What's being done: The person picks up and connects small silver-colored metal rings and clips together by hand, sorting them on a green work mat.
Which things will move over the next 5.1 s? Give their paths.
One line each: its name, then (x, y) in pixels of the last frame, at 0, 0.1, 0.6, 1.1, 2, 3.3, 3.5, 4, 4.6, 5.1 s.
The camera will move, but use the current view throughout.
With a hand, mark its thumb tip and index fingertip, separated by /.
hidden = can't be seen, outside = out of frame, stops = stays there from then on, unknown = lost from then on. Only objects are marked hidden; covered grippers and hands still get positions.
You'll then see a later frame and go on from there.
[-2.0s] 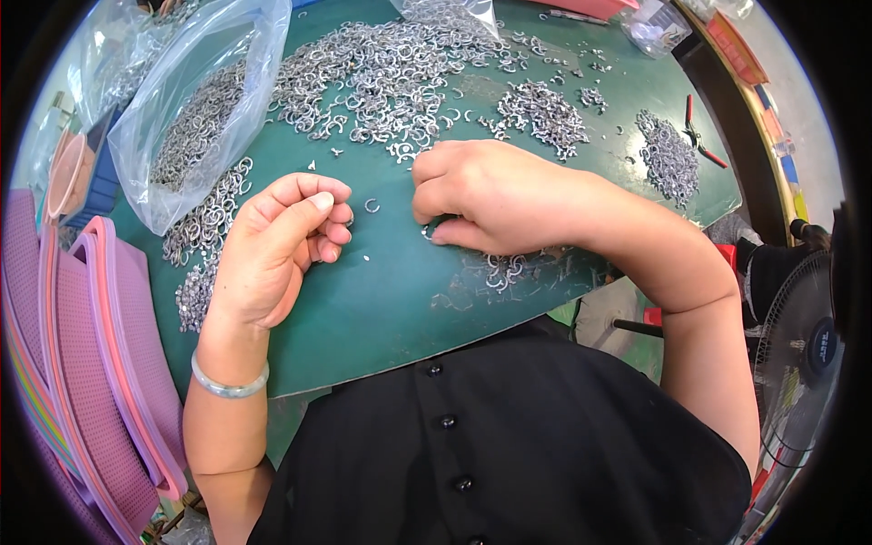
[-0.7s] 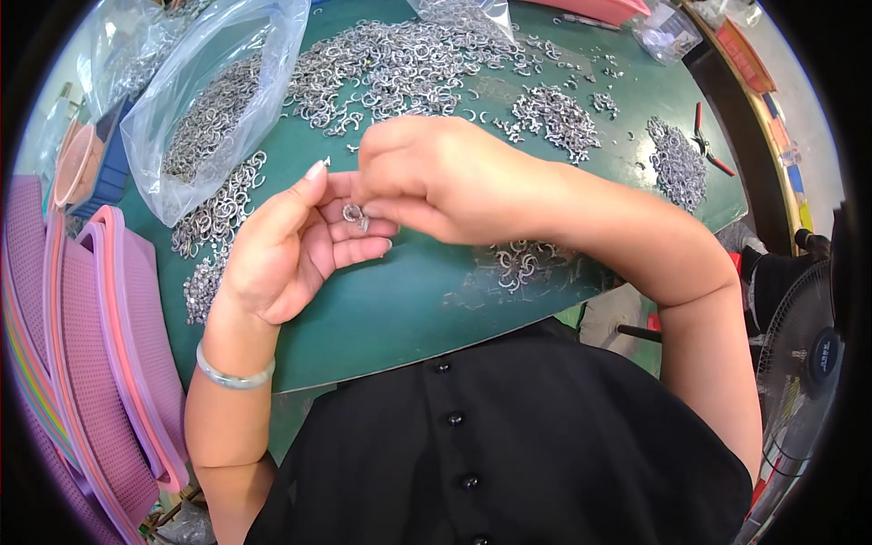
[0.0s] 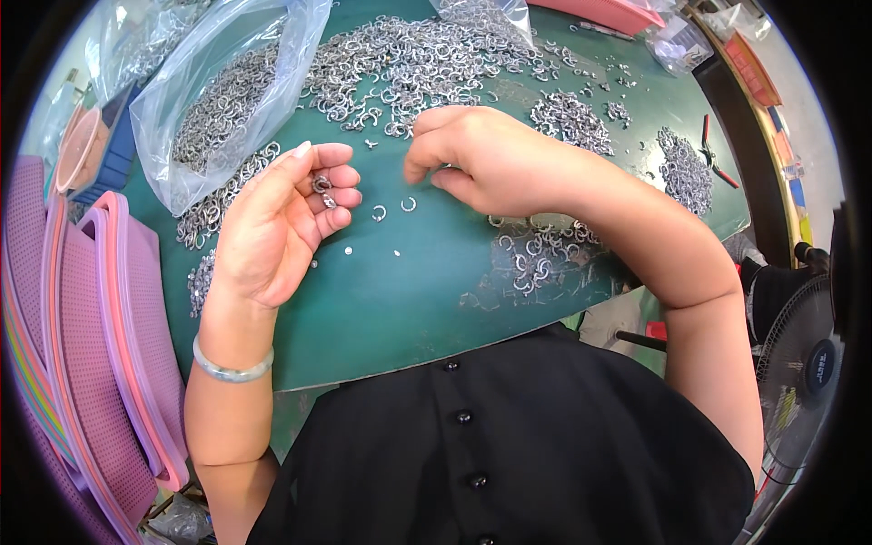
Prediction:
handful of silver rings: (323, 191) (321, 191) (318, 190) (323, 195) (356, 235) hidden hidden hidden hidden (311, 197)
small silver open ring: (407, 204) (407, 204) (407, 204) (406, 210) (390, 190) (392, 190) (394, 193) (392, 193) (392, 194) (313, 164)
left hand: (298, 143)/(345, 153) (295, 145)/(342, 152) (294, 147)/(337, 153) (307, 151)/(344, 156) (378, 190)/(386, 193) (377, 189)/(392, 191) (378, 190)/(390, 196) (377, 190)/(389, 199) (379, 194)/(389, 200) (294, 155)/(301, 167)
right hand: (442, 179)/(421, 179) (445, 179)/(430, 174) (441, 205)/(435, 200) (424, 211)/(429, 204) (412, 196)/(410, 183) (413, 189)/(410, 190) (410, 190)/(410, 194) (413, 193)/(410, 195) (413, 193)/(410, 195) (410, 208)/(408, 202)

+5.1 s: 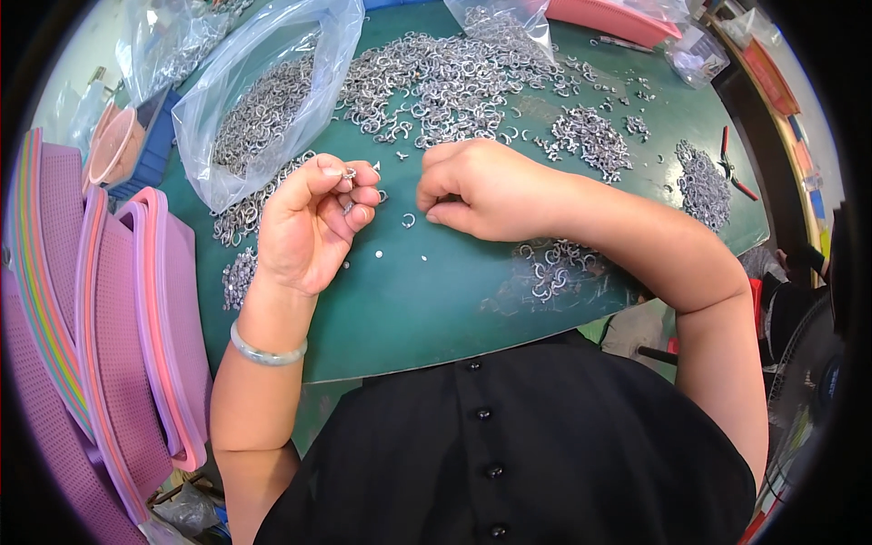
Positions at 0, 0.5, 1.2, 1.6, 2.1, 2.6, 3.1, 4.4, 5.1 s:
handful of silver rings: (346, 203) (335, 194) (356, 206) (323, 185) (330, 200) (337, 215) (339, 217) (360, 208) (353, 221)
small silver open ring: (409, 219) (409, 224) (362, 196) hidden hidden hidden hidden hidden hidden
small silver open ring: (381, 195) (381, 195) (380, 195) (379, 195) (395, 197) (425, 203) (425, 203) hidden hidden
left hand: (331, 164)/(337, 176) (326, 177)/(342, 152) (334, 159)/(373, 172) (309, 149)/(339, 151) (366, 178)/(367, 191) (353, 173)/(359, 186) (356, 175)/(362, 188) (352, 165)/(385, 174) (366, 177)/(386, 185)
right hand: (438, 217)/(436, 211) (425, 221)/(421, 213) (379, 187)/(373, 175) (393, 200)/(394, 191) (397, 185)/(406, 182) (444, 197)/(437, 192) (439, 184)/(442, 185) (438, 136)/(427, 135) (456, 169)/(445, 162)

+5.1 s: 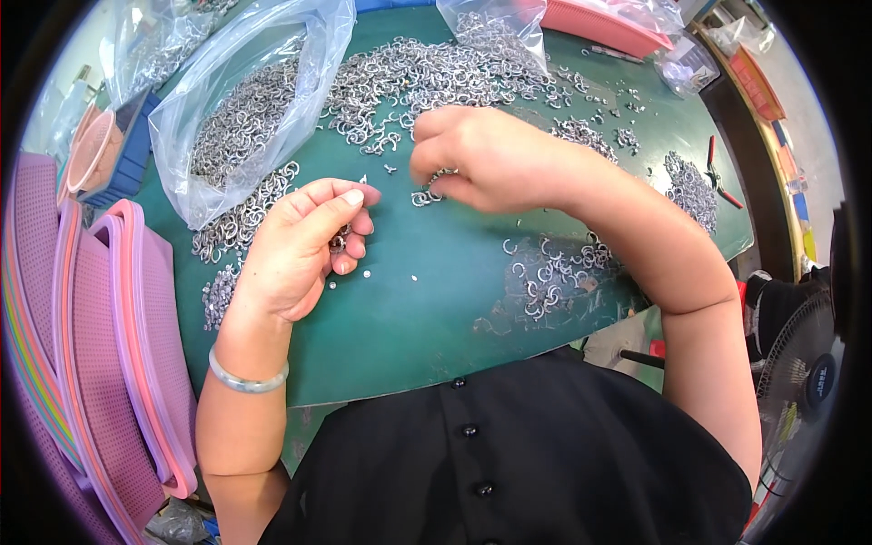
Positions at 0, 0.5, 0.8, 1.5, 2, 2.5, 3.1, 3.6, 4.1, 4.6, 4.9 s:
handful of silver rings: (339, 237) (335, 237) (334, 237) (350, 244) (385, 240) (389, 228) (363, 199) (379, 211) (383, 219) (374, 209) (365, 210)
small silver open ring: hidden (428, 215) (428, 215) (446, 243) (443, 239) (398, 220) hidden hidden hidden hidden hidden
left hand: (354, 190)/(373, 199) (353, 189)/(369, 199) (348, 190)/(370, 197) (363, 197)/(383, 206) (385, 195)/(414, 210) (372, 169)/(412, 193) (366, 156)/(388, 162) (398, 165)/(402, 166) (404, 170)/(411, 170) (390, 163)/(399, 163) (380, 166)/(392, 169)
right hand: (446, 183)/(435, 175) (436, 188)/(432, 185) (445, 203)/(443, 200) (471, 240)/(474, 232) (455, 243)/(462, 232) (426, 192)/(415, 181) (427, 161)/(431, 153) (417, 152)/(422, 159) (433, 163)/(427, 166) (441, 173)/(438, 169) (469, 170)/(463, 162)

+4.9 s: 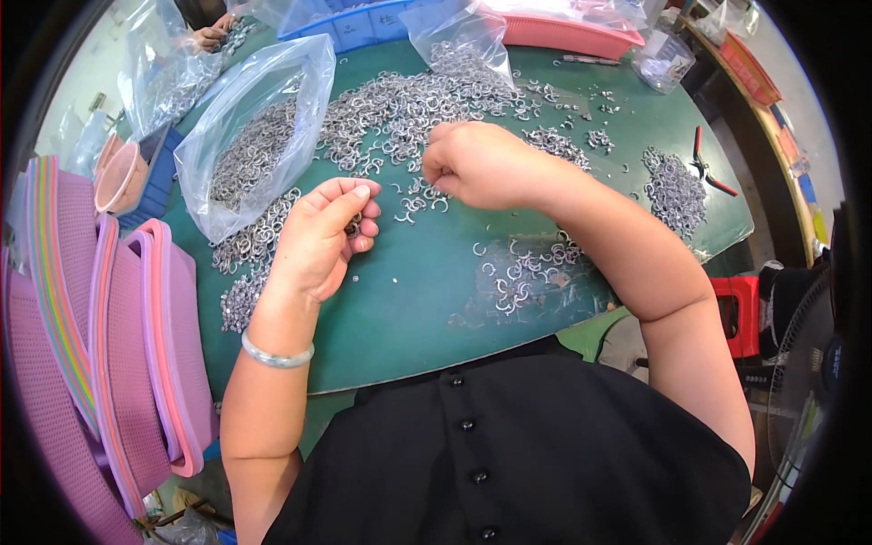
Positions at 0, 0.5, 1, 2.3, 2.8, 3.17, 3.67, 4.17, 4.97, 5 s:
handful of silver rings: (353, 225) (363, 232) (378, 244) (363, 109) (402, 2) hidden hidden hidden hidden hidden
left hand: (363, 187)/(374, 189) (376, 195)/(386, 198) (396, 203)/(401, 215) (351, 83)/(360, 89) outside outside/(459, 1) outside (384, 148)/(390, 137) (411, 209)/(413, 191) (413, 210)/(415, 191)
right hand: (447, 186)/(441, 179) (430, 188)/(427, 182) (408, 199)/(408, 195) (458, 216)/(463, 206) (502, 189)/(508, 181) (500, 189)/(508, 183) (533, 132)/(522, 127) (497, 318)/(467, 268) (594, 252)/(594, 241) (601, 248)/(600, 236)

